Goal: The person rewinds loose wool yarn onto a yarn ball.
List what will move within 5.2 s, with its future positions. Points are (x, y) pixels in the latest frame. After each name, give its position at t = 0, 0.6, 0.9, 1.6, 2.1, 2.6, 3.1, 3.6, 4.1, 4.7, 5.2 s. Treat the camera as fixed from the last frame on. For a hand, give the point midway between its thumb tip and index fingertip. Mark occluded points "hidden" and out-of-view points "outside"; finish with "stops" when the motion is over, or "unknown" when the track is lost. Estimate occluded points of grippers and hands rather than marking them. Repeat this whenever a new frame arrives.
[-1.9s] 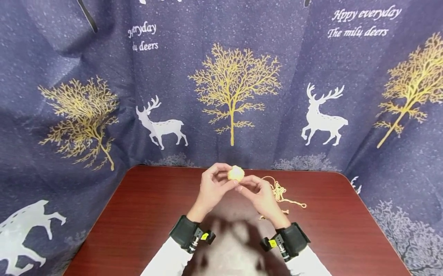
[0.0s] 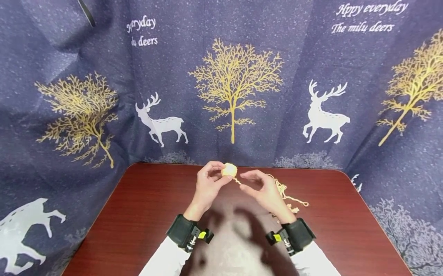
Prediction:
small yellow yarn ball: (229, 171) (228, 169) (230, 172) (244, 193) (236, 172) (236, 169) (238, 180) (236, 165) (239, 181) (236, 163) (236, 178)
tangle of loose yellow yarn: (284, 197) (283, 200) (283, 197) (274, 210) (273, 209) (273, 210) (268, 207) (258, 201) (256, 197) stops
left hand: (228, 173) (227, 168) (230, 172) (241, 194) (233, 174) (234, 169) (238, 183) (233, 168) (238, 182) (232, 165) (236, 179)
right hand: (242, 182) (235, 186) (240, 183) (247, 171) (240, 179) (240, 179) (242, 174) (238, 176) (243, 172) (238, 176) (243, 172)

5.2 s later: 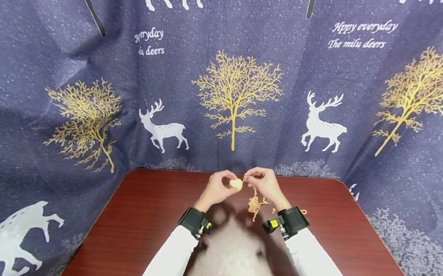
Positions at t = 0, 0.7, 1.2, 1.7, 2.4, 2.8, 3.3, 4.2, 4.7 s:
small yellow yarn ball: (236, 184) (233, 171) (233, 177) (239, 200) (232, 170) (241, 196) (239, 176) (242, 199) (235, 172)
left hand: (237, 185) (230, 173) (234, 176) (240, 200) (231, 171) (241, 196) (237, 176) (243, 198) (235, 171)
right hand: (244, 178) (238, 183) (239, 185) (242, 177) (237, 186) (246, 175) (241, 180) (248, 173) (238, 185)

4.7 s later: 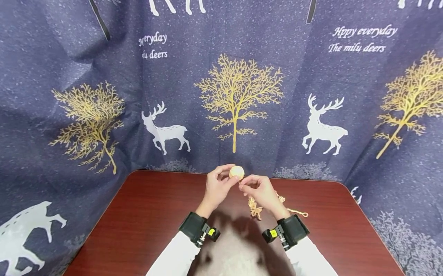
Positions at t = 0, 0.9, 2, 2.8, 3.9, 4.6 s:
small yellow yarn ball: (237, 173) (243, 185) (242, 192) (236, 192) (234, 188) (243, 197)
left hand: (237, 173) (241, 185) (242, 192) (239, 192) (237, 189) (242, 192)
right hand: (240, 186) (244, 181) stops

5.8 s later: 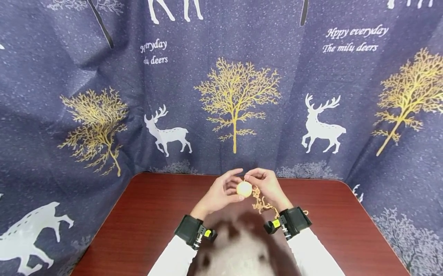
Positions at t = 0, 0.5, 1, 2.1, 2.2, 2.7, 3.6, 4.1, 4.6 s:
small yellow yarn ball: (244, 189) (233, 178) (243, 196) (239, 183) (235, 180) (222, 174) (234, 176) (230, 174) (232, 179)
tangle of loose yellow yarn: (260, 202) (258, 206) (260, 204) (258, 205) (258, 205) (259, 212) (257, 205) stops
left hand: (243, 185) (234, 179) (243, 192) (237, 181) (234, 179) (223, 173) (235, 177) (231, 172) (233, 178)
right hand: (245, 177) (239, 188) (244, 180) (241, 185) (242, 185) (242, 200) (238, 188) (238, 190) (240, 186)

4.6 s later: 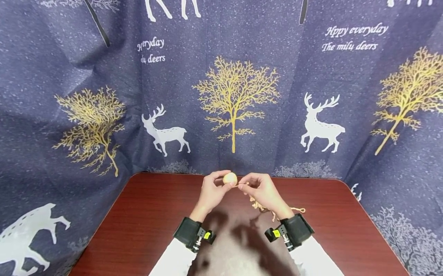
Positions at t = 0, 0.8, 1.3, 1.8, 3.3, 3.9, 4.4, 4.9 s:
small yellow yarn ball: (230, 179) (235, 180) (230, 177) (242, 195) (228, 179) (230, 176) (226, 171) (225, 171)
tangle of loose yellow yarn: (259, 205) (259, 205) (261, 211) (260, 211) (259, 213) (259, 213) (256, 216) (255, 215)
left hand: (232, 178) (234, 180) (231, 179) (242, 195) (228, 179) (228, 177) (223, 171) (222, 171)
right hand: (239, 187) (239, 184) (237, 188) (243, 178) (239, 186) (241, 182) (243, 197) (250, 197)

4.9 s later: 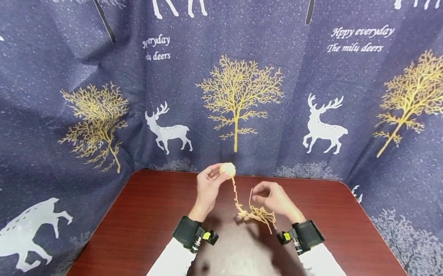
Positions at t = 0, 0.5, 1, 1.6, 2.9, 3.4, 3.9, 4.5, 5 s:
small yellow yarn ball: (228, 170) (233, 172) (228, 170) (245, 191) (243, 188) (229, 169) (241, 199) (240, 174) (232, 172)
tangle of loose yellow yarn: (257, 215) (251, 215) (254, 216) (259, 213) (259, 218) (258, 221) (264, 217) (259, 224) (259, 226)
left hand: (225, 170) (230, 171) (229, 170) (244, 190) (243, 189) (229, 170) (243, 198) (237, 175) (233, 172)
right hand: (252, 196) (234, 180) (236, 186) (245, 174) (246, 184) (243, 197) (247, 187) (242, 187) (244, 197)

